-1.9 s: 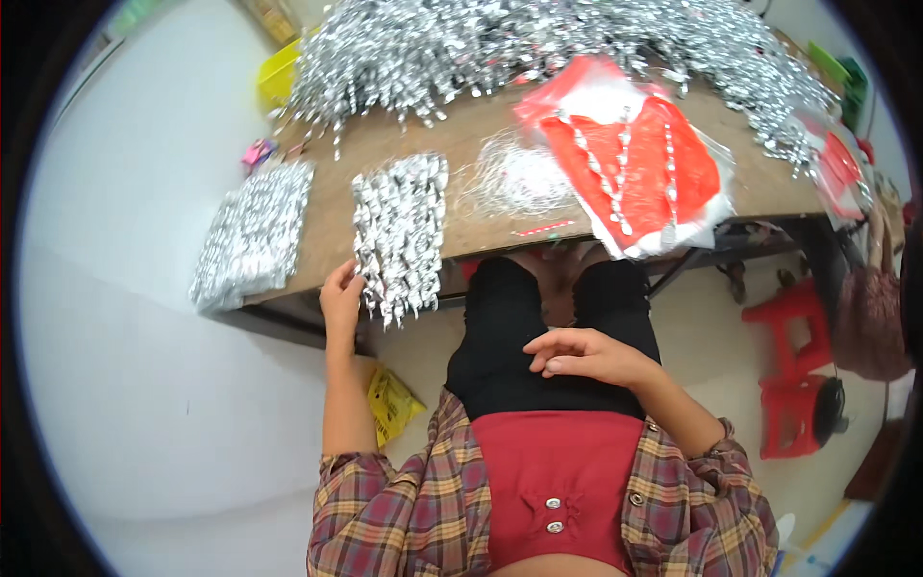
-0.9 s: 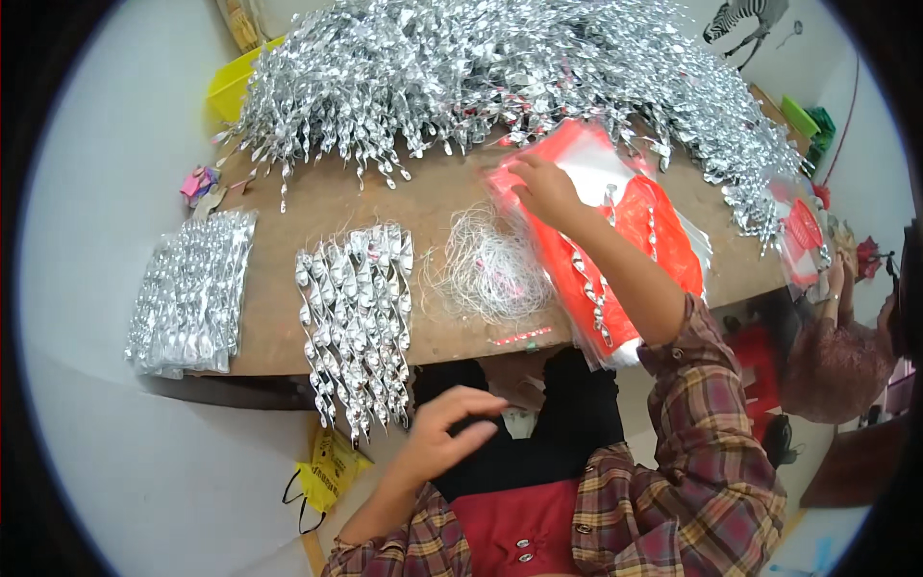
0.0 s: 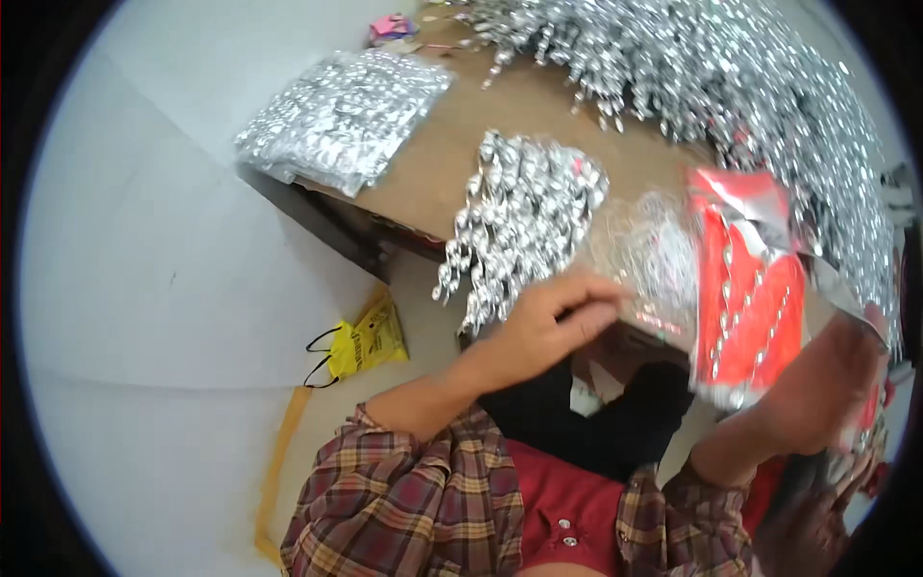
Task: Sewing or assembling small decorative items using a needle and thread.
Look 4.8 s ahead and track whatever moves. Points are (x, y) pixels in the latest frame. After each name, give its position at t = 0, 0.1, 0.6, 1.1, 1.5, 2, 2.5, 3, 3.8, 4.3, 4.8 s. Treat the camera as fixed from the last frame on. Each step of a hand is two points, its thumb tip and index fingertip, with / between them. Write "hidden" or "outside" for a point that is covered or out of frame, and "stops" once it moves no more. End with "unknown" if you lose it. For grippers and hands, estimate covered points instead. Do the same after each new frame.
silver spiral strip: (815, 271) (755, 312) (536, 391) (581, 364) (614, 322) (620, 338) (631, 323) (639, 333) stops
thin white string: hidden hidden hidden hidden (650, 328) (645, 324) (656, 342) (651, 345) (648, 352) (654, 345) (652, 346)
left hand: (603, 320)/(618, 300) (599, 324)/(617, 299) (582, 405)/(601, 376) (585, 379)/(597, 355) (628, 350)/(630, 324) (629, 354)/(624, 356) (634, 343)/(640, 318) (638, 344)/(645, 338) (637, 359)/(646, 333) stops
right hand: (851, 389)/(867, 323) (851, 436)/(861, 387) (650, 398)/(644, 393) (669, 315)/(673, 320) (653, 334)/(647, 333) (663, 345)/(661, 329) (674, 356)/(670, 354) (665, 345)/(665, 344) (662, 346)/(662, 344) (666, 350)/(670, 353) (665, 350)/(666, 353)

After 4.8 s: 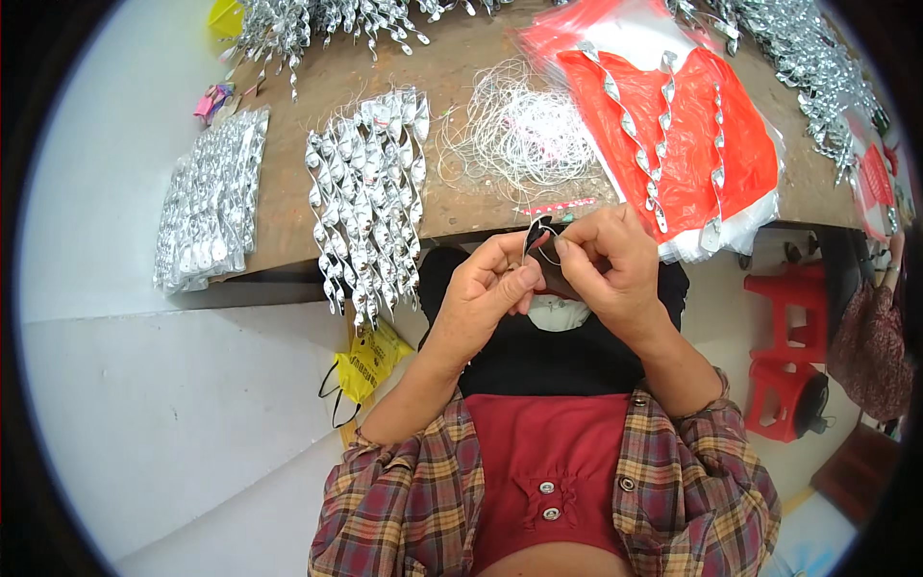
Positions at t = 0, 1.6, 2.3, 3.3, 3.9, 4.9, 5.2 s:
silver spiral strip: (529, 242) (532, 251) (529, 274) (524, 275) (507, 271) (504, 298) (444, 315)
thin white string: (551, 250) (542, 258) (546, 261) (529, 257) (568, 248) (529, 267) (553, 271)
left hand: (533, 269)/(540, 237) (533, 277)/(541, 247) (528, 266)/(537, 247) (514, 247)/(522, 245) (499, 281)/(503, 264) (536, 318)/(535, 278) (539, 286)/(545, 280)
right hand: (572, 245)/(574, 250) (562, 253)/(568, 255) (561, 263)/(558, 259) (552, 263)/(548, 244) (597, 226)/(586, 230) (542, 268)/(533, 273) (563, 264)/(556, 260)

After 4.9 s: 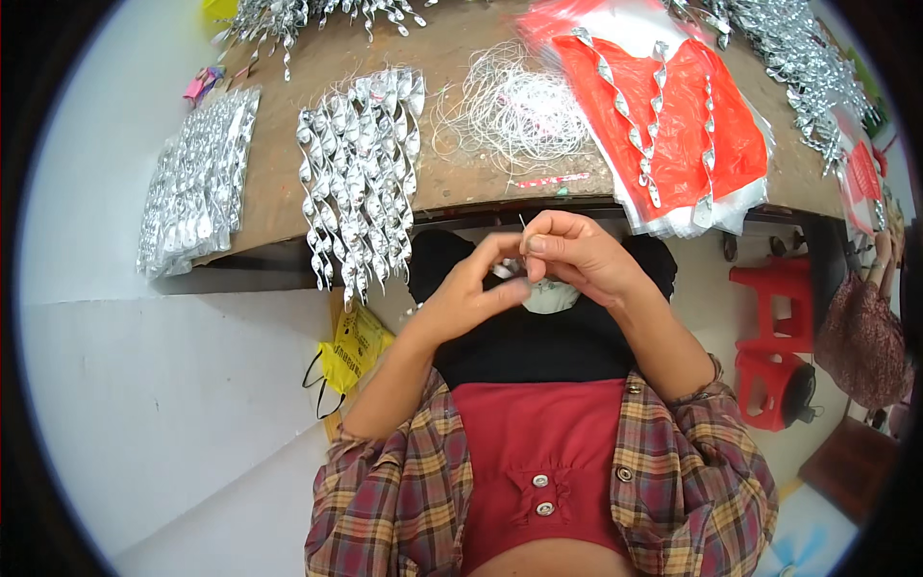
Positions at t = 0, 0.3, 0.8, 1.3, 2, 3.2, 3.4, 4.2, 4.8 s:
silver spiral strip: (498, 271) (436, 288) (425, 288) (425, 283) (428, 275) (425, 278) (427, 278) (422, 283) (545, 254)
thin white string: (524, 238) (547, 243) (536, 227) (528, 222) (534, 226) (531, 231) (536, 235) (529, 234) (631, 175)
left hand: (529, 292)/(527, 252) (533, 258)/(538, 253) (521, 246)/(524, 245) (522, 244)/(521, 236) (522, 233)/(529, 229) (520, 236)/(525, 232) (526, 237)/(531, 235) (520, 243)/(523, 237) (526, 275)/(534, 251)
right hand: (537, 239)/(528, 244) (559, 234)/(551, 231) (565, 211)/(562, 197) (547, 228)/(546, 220) (545, 236)/(541, 230) (544, 237)/(541, 227) (549, 231)/(546, 225) (541, 236)/(531, 220) (666, 149)/(655, 140)

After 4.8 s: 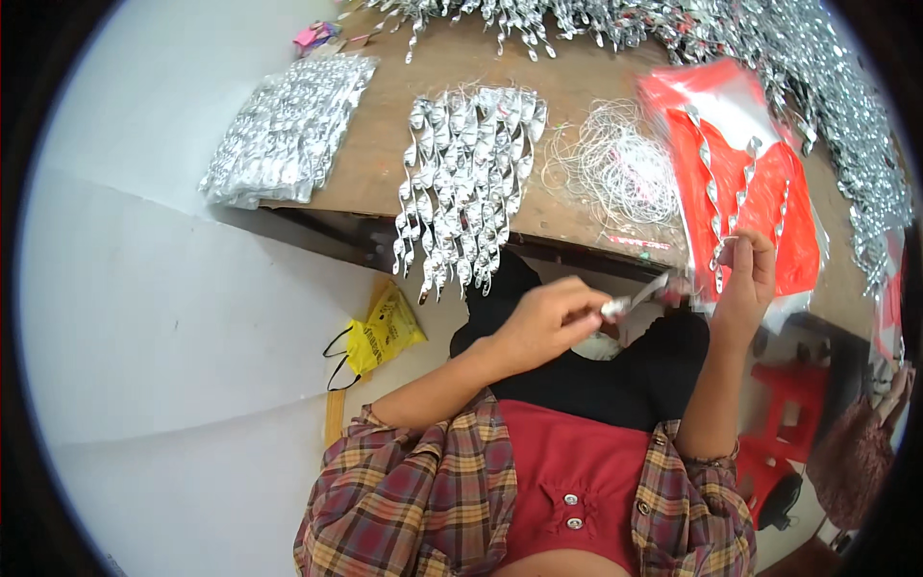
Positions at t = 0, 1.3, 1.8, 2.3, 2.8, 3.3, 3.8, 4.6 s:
silver spiral strip: (617, 306) (413, 162) (413, 162) hidden hidden hidden hidden hidden
silver spiral strip: hidden hidden outside (490, 221) (473, 250) (525, 240) (590, 255) (592, 256)
thin white string: hidden hidden hidden hidden (604, 231) (612, 239) (623, 250) (613, 246)
left hand: (594, 319)/(607, 300) (441, 213)/(444, 192) (395, 267)/(398, 249) (397, 155)/(427, 135) (473, 198)/(480, 170) (532, 242)/(540, 225) (592, 270)/(600, 244) (590, 274)/(599, 246)
right hand: (742, 242)/(735, 232) (623, 62)/(618, 56) (591, 9)/outside (606, 336)/(597, 330) (622, 239)/(620, 231) (596, 272)/(593, 266) (639, 258)/(640, 248) (631, 252)/(630, 237)

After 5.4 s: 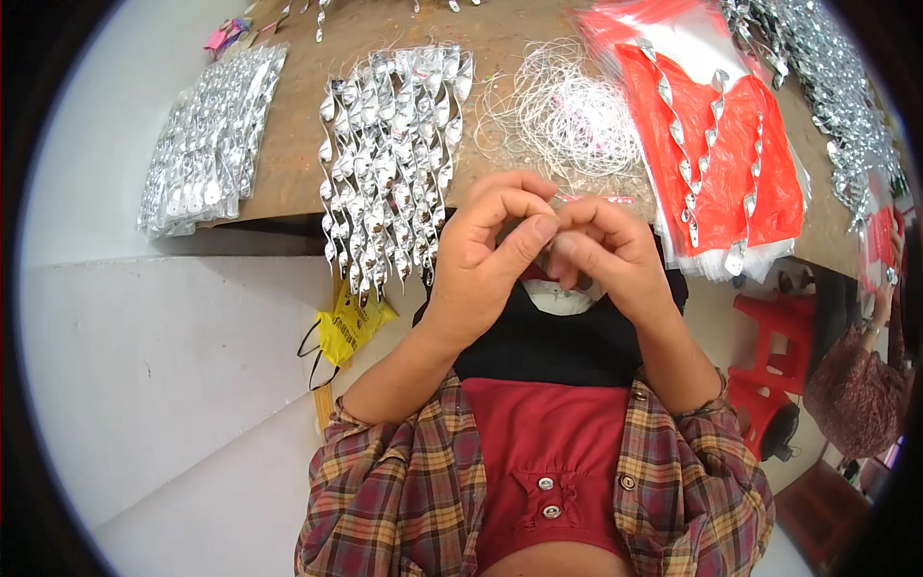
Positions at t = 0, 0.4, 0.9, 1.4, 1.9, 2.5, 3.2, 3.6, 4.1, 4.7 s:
silver spiral strip: (539, 248) (576, 247) (497, 276) (486, 330) hidden hidden (434, 281) (436, 283) (440, 281) (434, 288)
thin white string: (557, 224) (607, 220) (566, 241) (541, 284) (545, 263) (540, 251) (545, 248) (548, 246) (546, 253) (543, 256)
left hand: (544, 223)/(547, 220) (564, 251)/(582, 215) (489, 287)/(507, 260) (489, 330)/(498, 322) (534, 269)/(538, 264) (524, 266)/(528, 265) (530, 252)/(539, 247) (534, 248)/(542, 244) (536, 257)/(538, 254) (530, 253)/(538, 253)
right hand: (565, 236)/(550, 227) (629, 217)/(610, 217) (618, 207)/(606, 214) (579, 227)/(568, 234) (562, 250)/(556, 252) (569, 243)/(568, 217) (555, 253)/(555, 248) (557, 249)/(555, 247) (563, 256)/(562, 243) (560, 257)/(559, 250)

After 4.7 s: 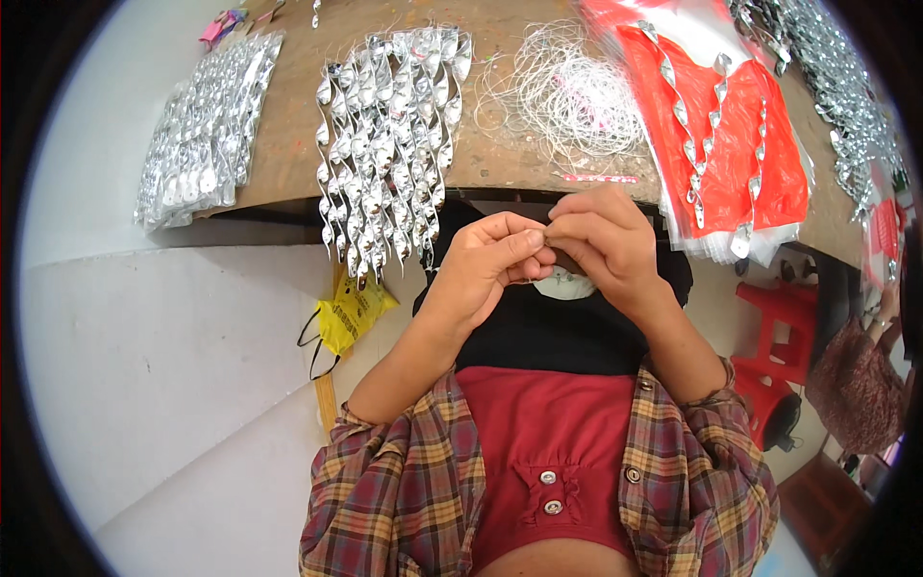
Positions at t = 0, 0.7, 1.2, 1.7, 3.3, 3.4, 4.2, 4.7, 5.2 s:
silver spiral strip: (434, 270) (439, 270) (429, 268) (443, 274) (314, 152) (314, 152) (314, 152) (314, 152) hidden
thin white string: (547, 235) (550, 238) (553, 215) (571, 215) hidden hidden hidden hidden hidden
silver spiral strip: hidden hidden hidden hidden hidden hidden outside (579, 87) (419, 196)
silver spiral strip: hidden hidden hidden hidden hidden hidden hidden outside (551, 2)
left hand: (532, 233)/(541, 233) (540, 233)/(543, 232) (535, 232)/(538, 231) (550, 252)/(563, 238) (289, 283)/(283, 266) (288, 287)/(283, 271) (290, 283)/(291, 269) (342, 224)/(341, 198) (372, 133)/(400, 93)
right hand: (564, 236)/(563, 228) (563, 234)/(565, 230) (577, 225)/(573, 206) (588, 200)/(587, 198) outside outside outside (592, 103)/(588, 82) (597, 271)/(589, 258)

